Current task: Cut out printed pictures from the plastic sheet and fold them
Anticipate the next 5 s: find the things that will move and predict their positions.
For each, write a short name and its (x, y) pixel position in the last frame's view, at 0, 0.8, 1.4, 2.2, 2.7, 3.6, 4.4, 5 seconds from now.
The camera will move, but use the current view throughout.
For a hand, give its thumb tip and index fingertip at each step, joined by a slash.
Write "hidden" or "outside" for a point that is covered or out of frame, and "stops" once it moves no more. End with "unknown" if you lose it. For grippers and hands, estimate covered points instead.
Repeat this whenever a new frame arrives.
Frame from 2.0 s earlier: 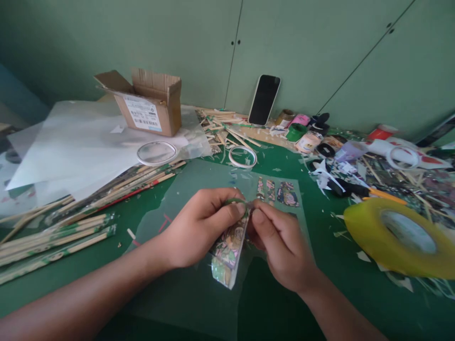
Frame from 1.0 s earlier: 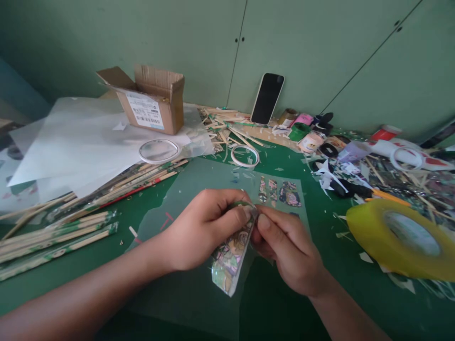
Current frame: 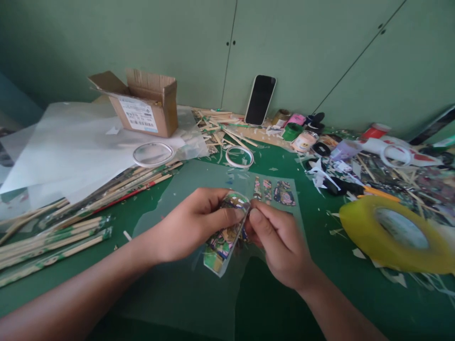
arch-shaped printed plastic picture: (227, 234) (224, 236) (224, 237) (223, 235) (227, 222) (229, 228) (230, 229) (228, 223)
left hand: (249, 216)/(242, 226) (250, 208)/(241, 225) (244, 204)/(234, 224) (240, 199)/(230, 222) (245, 216)/(240, 223) (245, 222)/(232, 230) (245, 222)/(240, 235) (242, 206)/(238, 227)
right hand: (249, 212)/(255, 237) (248, 215)/(252, 245) (244, 214)/(247, 239) (243, 220)/(248, 247) (247, 213)/(253, 239) (248, 215)/(253, 242) (247, 220)/(251, 246) (244, 221)/(248, 249)

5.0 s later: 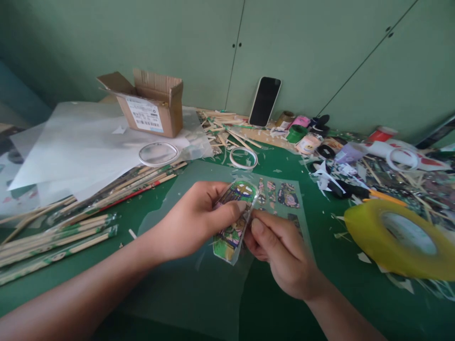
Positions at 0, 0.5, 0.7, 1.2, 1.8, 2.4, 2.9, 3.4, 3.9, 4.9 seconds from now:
arch-shaped printed plastic picture: (235, 223) (235, 220) (234, 217) (237, 216) (238, 208) (243, 200) (243, 200) (240, 195) (242, 195) (232, 188)
left hand: (249, 206)/(245, 227) (247, 203)/(239, 222) (246, 199)/(234, 216) (249, 198)/(236, 217) (248, 220)/(233, 236) (247, 217)/(237, 224) (252, 206)/(238, 221) (250, 199)/(235, 214) (249, 200)/(236, 219) (244, 191)/(228, 207)
right hand: (251, 222)/(254, 250) (248, 222)/(252, 251) (248, 225)/(252, 254) (250, 221)/(253, 247) (253, 213)/(257, 239) (254, 216)/(258, 246) (254, 213)/(257, 243) (252, 214)/(255, 244) (251, 215)/(251, 243) (252, 215)/(255, 243)

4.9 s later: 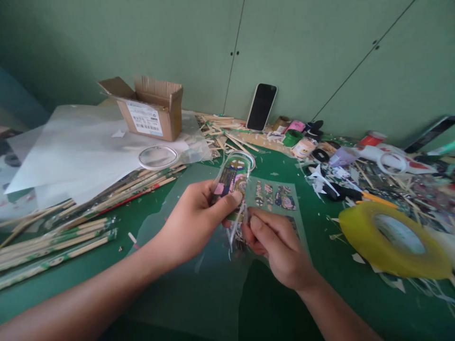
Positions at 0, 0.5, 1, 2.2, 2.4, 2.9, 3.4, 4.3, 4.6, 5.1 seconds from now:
small metal snips: (248, 214) (271, 210) (279, 201) (283, 197) (279, 197) (265, 197) (257, 207) (258, 216) stops
left hand: (243, 194)/(228, 210) (246, 201)/(232, 218) (252, 202)/(234, 218) (248, 200)/(232, 213) (247, 198)/(234, 210) (252, 202)/(239, 217) (249, 200)/(236, 214) (252, 205)/(243, 218) (254, 207)/(242, 219) (255, 205)/(247, 218)
right hand: (251, 217)/(254, 245) (243, 215)/(253, 216) (263, 202)/(264, 216) (266, 194)/(263, 206) (263, 197)/(262, 208) (262, 203)/(253, 215) (254, 213)/(254, 234) (255, 224)/(247, 240) (253, 224)/(249, 242) (254, 223)/(245, 233)

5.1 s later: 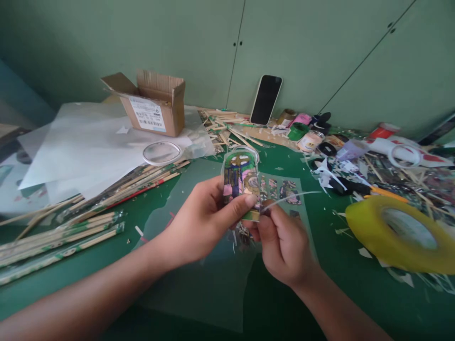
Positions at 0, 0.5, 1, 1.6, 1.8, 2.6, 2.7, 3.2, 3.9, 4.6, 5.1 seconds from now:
arch-shaped printed plastic picture: (241, 186) (245, 189) (238, 182) (238, 182) (239, 184) (237, 180) (238, 181) (237, 181) (236, 181) (245, 196) (244, 212)
small metal snips: (263, 209) (260, 209) (259, 208) (268, 200) (274, 199) (262, 204) (262, 203) (259, 207) (258, 204) (287, 194) (295, 194)
left hand: (259, 197)/(251, 210) (255, 200)/(250, 213) (257, 192)/(246, 204) (250, 192)/(239, 200) (248, 192)/(238, 200) (263, 190)/(243, 200) (264, 192)/(244, 201) (258, 191)/(243, 201) (253, 187)/(243, 196) (257, 194)/(243, 219) (256, 198)/(246, 213)
right hand: (258, 215)/(249, 225) (255, 214)/(247, 223) (255, 213)/(249, 225) (258, 209)/(249, 209) (256, 207)/(254, 204) (256, 213)/(248, 224) (256, 213)/(248, 224) (256, 214)/(246, 222) (252, 214)/(247, 223) (269, 197)/(261, 201) (277, 194)/(278, 215)

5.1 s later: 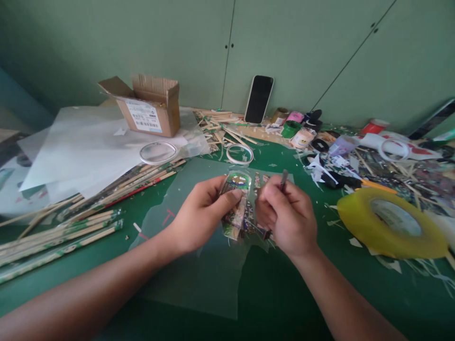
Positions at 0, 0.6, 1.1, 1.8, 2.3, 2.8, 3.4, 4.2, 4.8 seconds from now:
arch-shaped printed plastic picture: (234, 206) (240, 208) (238, 214) (230, 212) (230, 218) (235, 206) (237, 211) (230, 214) (226, 212)
small metal snips: (282, 187) (273, 191) (272, 189) (248, 202) (250, 204) (274, 203) (274, 197) (271, 194) (244, 200)
left hand: (245, 191)/(236, 206) (250, 195)/(236, 211) (254, 201)/(245, 210) (244, 196)/(232, 206) (246, 197)/(233, 209) (242, 194)/(230, 205) (245, 196)/(230, 209) (240, 197)/(226, 209) (241, 188)/(229, 205)
right hand: (264, 187)/(267, 207) (252, 194)/(251, 205) (255, 193)/(250, 202) (244, 206)/(244, 215) (246, 208)/(245, 215) (248, 193)/(244, 195) (247, 193)/(245, 196) (256, 191)/(255, 204) (244, 204)/(243, 213)

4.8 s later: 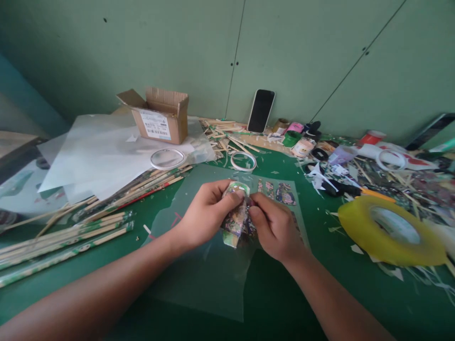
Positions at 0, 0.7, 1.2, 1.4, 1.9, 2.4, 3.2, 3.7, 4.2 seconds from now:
small metal snips: (251, 203) (265, 191) (273, 205) (278, 199) (276, 198) (251, 202) (252, 203) (254, 201) (282, 197)
right hand: (251, 206)/(250, 216) (264, 199)/(256, 203) (256, 204)/(254, 207) (253, 197)/(255, 205) (260, 199)/(259, 210) (248, 205)/(253, 219) (251, 208)/(253, 220) (252, 206)/(255, 219) (261, 198)/(255, 195)

